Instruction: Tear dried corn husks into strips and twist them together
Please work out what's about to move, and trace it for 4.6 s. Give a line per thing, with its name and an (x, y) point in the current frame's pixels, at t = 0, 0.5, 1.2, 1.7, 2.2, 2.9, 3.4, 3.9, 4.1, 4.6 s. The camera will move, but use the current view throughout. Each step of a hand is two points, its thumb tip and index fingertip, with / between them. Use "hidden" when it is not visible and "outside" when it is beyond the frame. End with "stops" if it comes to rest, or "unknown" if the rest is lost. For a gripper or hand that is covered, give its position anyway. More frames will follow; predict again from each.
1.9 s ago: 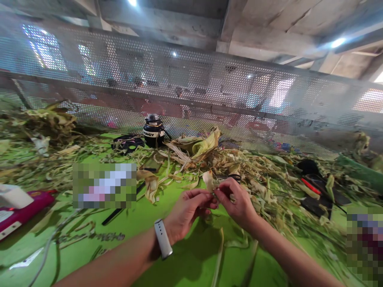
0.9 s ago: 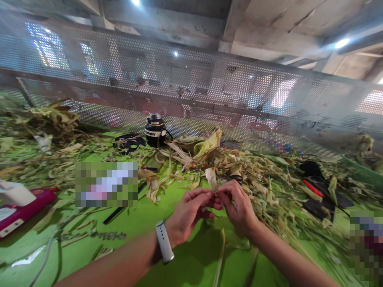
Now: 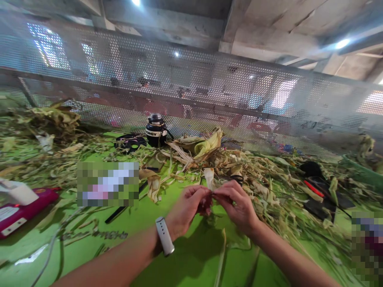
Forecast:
left hand: (213, 190)/(209, 199) (214, 192)/(214, 202) (214, 194)/(213, 198) (214, 196)/(214, 200) (216, 198)/(216, 205) (219, 195)/(218, 200) (218, 191)/(215, 199) (219, 195)/(217, 194) (220, 195)/(217, 195) (216, 194)/(212, 192)
right hand: (217, 196)/(214, 194) (218, 197)/(214, 195) (220, 200)/(215, 198) (219, 193)/(220, 200) (216, 195)/(219, 200) (220, 192)/(218, 194) (219, 191)/(218, 192) (219, 190)/(220, 195) (219, 190)/(220, 195) (220, 196)/(213, 191)

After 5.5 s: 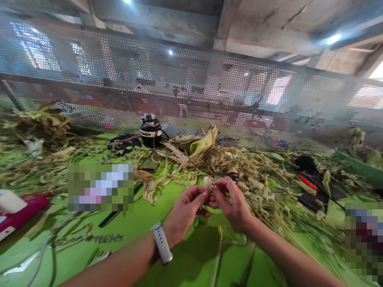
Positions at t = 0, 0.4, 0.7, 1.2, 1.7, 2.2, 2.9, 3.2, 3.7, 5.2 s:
right hand: (216, 190)/(214, 188) (215, 193)/(210, 191) (216, 195)/(211, 191) (219, 197)/(211, 193) (216, 192)/(213, 194) (211, 190)/(211, 188) (213, 191)/(212, 180) (213, 191)/(211, 177) (216, 193)/(209, 182) (213, 191)/(210, 179)

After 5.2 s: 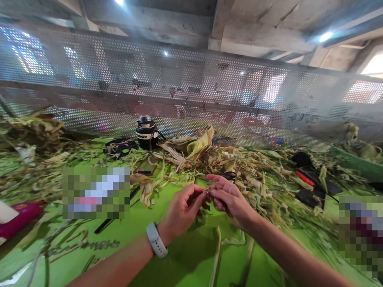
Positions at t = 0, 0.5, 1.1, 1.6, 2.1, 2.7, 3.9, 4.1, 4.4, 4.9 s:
small pale corn husk piece: (207, 191) (205, 190) (207, 188) (206, 189) (204, 190) (209, 182) (208, 185) (209, 182) (206, 191) (205, 194)
twisted corn husk strip bundle: hidden hidden hidden (199, 214) (199, 214) (197, 212) (208, 200) (209, 199) (208, 202) (207, 204)
left hand: (208, 197)/(209, 196) (203, 193)/(203, 202) (205, 191)/(202, 202) (208, 191)/(203, 198) (204, 189)/(201, 195) (192, 190)/(180, 198) (208, 198)/(207, 195) (208, 196)/(207, 192) (208, 198)/(207, 197) (204, 196)/(207, 199)
right hand: (210, 192)/(207, 179) (207, 195)/(199, 189) (208, 191)/(205, 185) (208, 190)/(207, 188) (206, 190)/(209, 199) (213, 180)/(215, 189) (213, 183)/(214, 192) (214, 182)/(215, 190) (210, 188)/(210, 193) (210, 195)/(209, 198)

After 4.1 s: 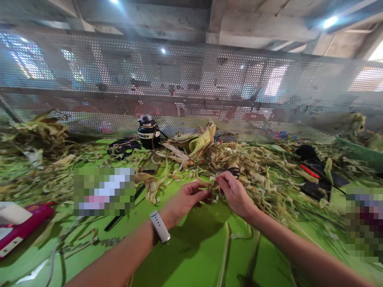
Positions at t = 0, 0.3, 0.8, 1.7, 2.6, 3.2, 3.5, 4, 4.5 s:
small pale corn husk piece: (213, 179) (210, 187) (209, 190) (209, 191) (209, 191) (211, 189) stops
twisted corn husk strip bundle: (214, 195) (213, 198) (211, 200) (212, 199) (212, 199) (217, 196) (213, 190) (211, 183) (213, 182)
right hand: (218, 178)/(219, 186) (214, 184)/(214, 189) (214, 191)/(214, 194) (211, 192)/(213, 195) (213, 194)/(211, 194) (216, 189)/(215, 191) (217, 185)/(216, 188) (217, 191)/(213, 190) (214, 193)/(211, 192)

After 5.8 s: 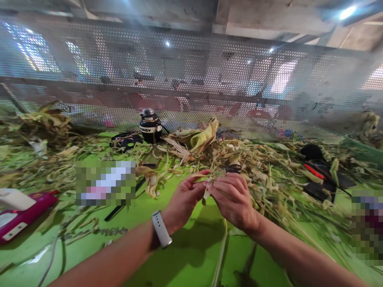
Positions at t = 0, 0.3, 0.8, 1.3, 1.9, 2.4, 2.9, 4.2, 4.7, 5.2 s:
small pale corn husk piece: (208, 185) (208, 186) hidden hidden (213, 196) (212, 193) (211, 192) (206, 191) (205, 191) hidden
twisted corn husk strip bundle: (209, 183) (210, 184) (210, 182) (213, 191) (212, 190) (212, 188) (211, 188) (209, 188) stops
left hand: (211, 183)/(209, 173) (211, 184)/(211, 178) (209, 182)/(204, 167) (213, 197)/(203, 162) (212, 197)/(206, 166) (213, 193)/(213, 173) (211, 192)/(215, 181) (207, 194)/(205, 207) (206, 193)/(200, 207) (195, 197)/(200, 197)
right hand: (216, 193)/(204, 188) (216, 193)/(205, 188) (214, 198)/(206, 193) (213, 202)/(208, 186) (209, 209)/(210, 193) (210, 202)/(211, 190) (209, 200)/(209, 193) (209, 199)/(208, 194) (207, 196)/(206, 194) (206, 194)/(202, 192)

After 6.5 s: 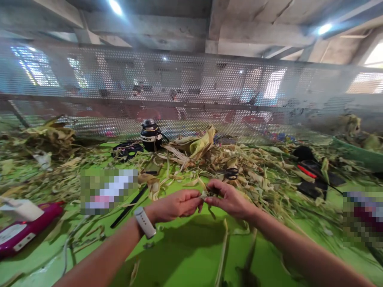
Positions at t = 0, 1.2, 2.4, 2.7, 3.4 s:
small pale corn husk piece: (203, 196) (204, 198) (204, 200) (203, 196) (174, 167)
twisted corn husk strip bundle: (206, 194) (207, 195) (209, 199) (209, 192) (217, 185)
left hand: (203, 202)/(199, 212) (204, 201)/(202, 211) (204, 204)/(202, 213) (202, 200)/(201, 206) (176, 173)/(176, 173)
right hand: (205, 201)/(206, 196) (207, 202)/(206, 196) (206, 192)/(206, 194) (215, 178)/(213, 184) (229, 199)/(224, 196)

